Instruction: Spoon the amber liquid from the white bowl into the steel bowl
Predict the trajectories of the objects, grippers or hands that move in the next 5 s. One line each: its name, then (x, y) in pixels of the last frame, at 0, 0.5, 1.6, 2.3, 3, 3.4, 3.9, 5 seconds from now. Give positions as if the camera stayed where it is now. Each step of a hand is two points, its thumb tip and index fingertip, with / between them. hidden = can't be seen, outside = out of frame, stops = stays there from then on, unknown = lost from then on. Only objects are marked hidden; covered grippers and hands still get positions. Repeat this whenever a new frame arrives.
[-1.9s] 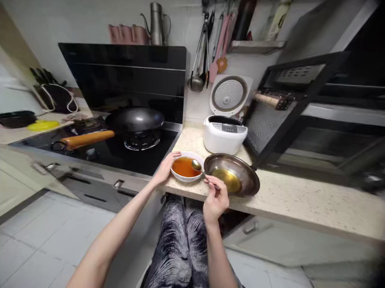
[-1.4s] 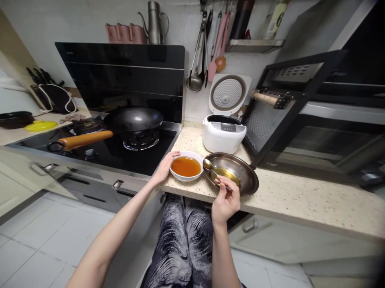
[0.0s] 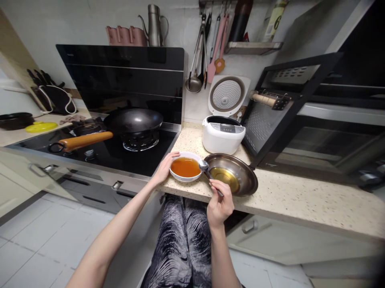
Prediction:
metal spoon: (208, 174) (196, 174) (199, 173) (222, 174) (223, 177) (222, 177) (214, 174) (196, 174)
right hand: (214, 187)/(211, 185) (200, 183)/(195, 181) (208, 183)/(205, 182) (226, 186)/(222, 183) (225, 192)/(216, 183) (226, 190)/(218, 182) (222, 189)/(218, 186) (204, 182)/(199, 181)

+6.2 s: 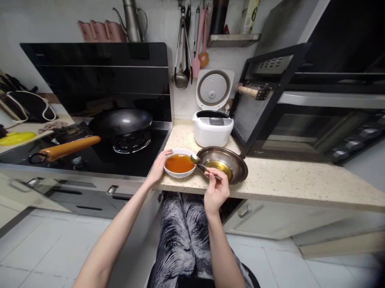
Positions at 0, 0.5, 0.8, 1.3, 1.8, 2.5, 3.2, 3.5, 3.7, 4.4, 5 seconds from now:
metal spoon: (202, 165) (214, 166) (213, 166) (212, 168) (213, 166) (189, 170) (190, 169) (192, 168) (197, 165) (214, 168) (214, 168)
right hand: (212, 173)/(210, 172) (223, 174)/(221, 171) (216, 176)/(210, 172) (218, 182)/(205, 172) (217, 179)/(211, 174) (193, 178)/(188, 176) (198, 176)/(193, 176) (201, 176)/(196, 176) (206, 175)/(202, 175) (218, 176)/(214, 173) (218, 182)/(206, 174)

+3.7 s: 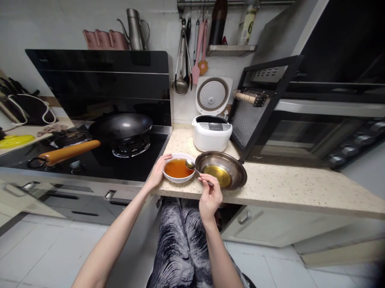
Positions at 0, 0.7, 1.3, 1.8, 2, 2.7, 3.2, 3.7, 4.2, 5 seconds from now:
metal spoon: (196, 170) (213, 173) (213, 174) (215, 172) (204, 172) (190, 174) (189, 174) (192, 172) (193, 167) (212, 171)
right hand: (205, 180)/(201, 180) (217, 181)/(213, 179) (217, 187)/(206, 179) (218, 185)/(209, 180) (211, 185)/(206, 182) (193, 180)/(188, 179) (197, 181)/(192, 180) (200, 179)/(196, 179) (200, 173)/(197, 172) (216, 179)/(211, 176)

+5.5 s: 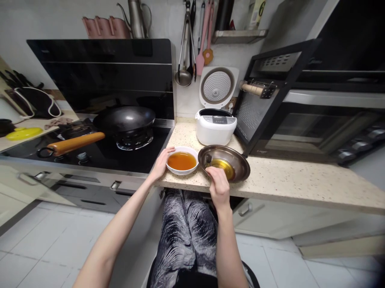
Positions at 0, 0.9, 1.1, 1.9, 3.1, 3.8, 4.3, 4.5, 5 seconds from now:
metal spoon: (210, 165) (191, 167) (190, 166) (193, 165) (209, 166) (206, 164) (190, 168) stops
right hand: (215, 178)/(203, 169) (195, 175)/(190, 173) (194, 174)/(189, 172) (200, 172)/(196, 172) (213, 173)/(208, 169) (215, 175)/(212, 173) (196, 174)/(191, 173) (196, 174)/(191, 172) (200, 173)/(197, 172)

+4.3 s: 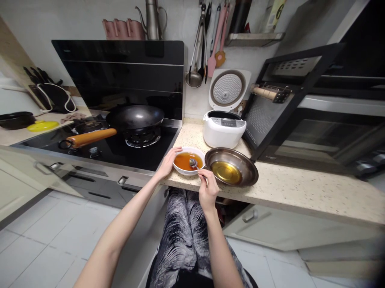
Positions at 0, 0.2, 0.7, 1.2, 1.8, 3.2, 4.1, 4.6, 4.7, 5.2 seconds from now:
metal spoon: (197, 169) (197, 168) (199, 168) (205, 165) (222, 168) (199, 168) (200, 167) (211, 164) (215, 164) (221, 170)
right hand: (202, 176)/(197, 174) (202, 175)/(197, 173) (207, 175)/(203, 174) (215, 175)/(212, 175) (226, 175)/(223, 171) (204, 176)/(198, 173) (208, 174)/(204, 173) (223, 174)/(221, 173) stops

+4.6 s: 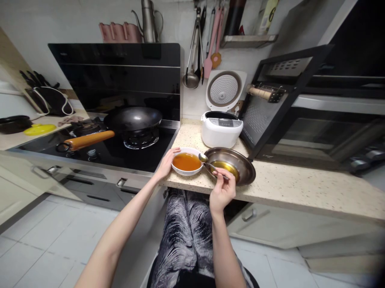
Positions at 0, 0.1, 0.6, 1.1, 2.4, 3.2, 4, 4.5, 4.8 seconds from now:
metal spoon: (209, 164) (213, 164) (218, 169) (217, 168) (196, 167) (196, 168) (202, 165) (219, 165) (219, 169)
right hand: (221, 174)/(219, 172) (225, 174)/(222, 172) (222, 174)/(220, 172) (220, 180)/(210, 173) (199, 175)/(194, 173) (203, 174)/(198, 172) (211, 175)/(207, 174) (228, 175)/(225, 172) (222, 175)/(219, 172)

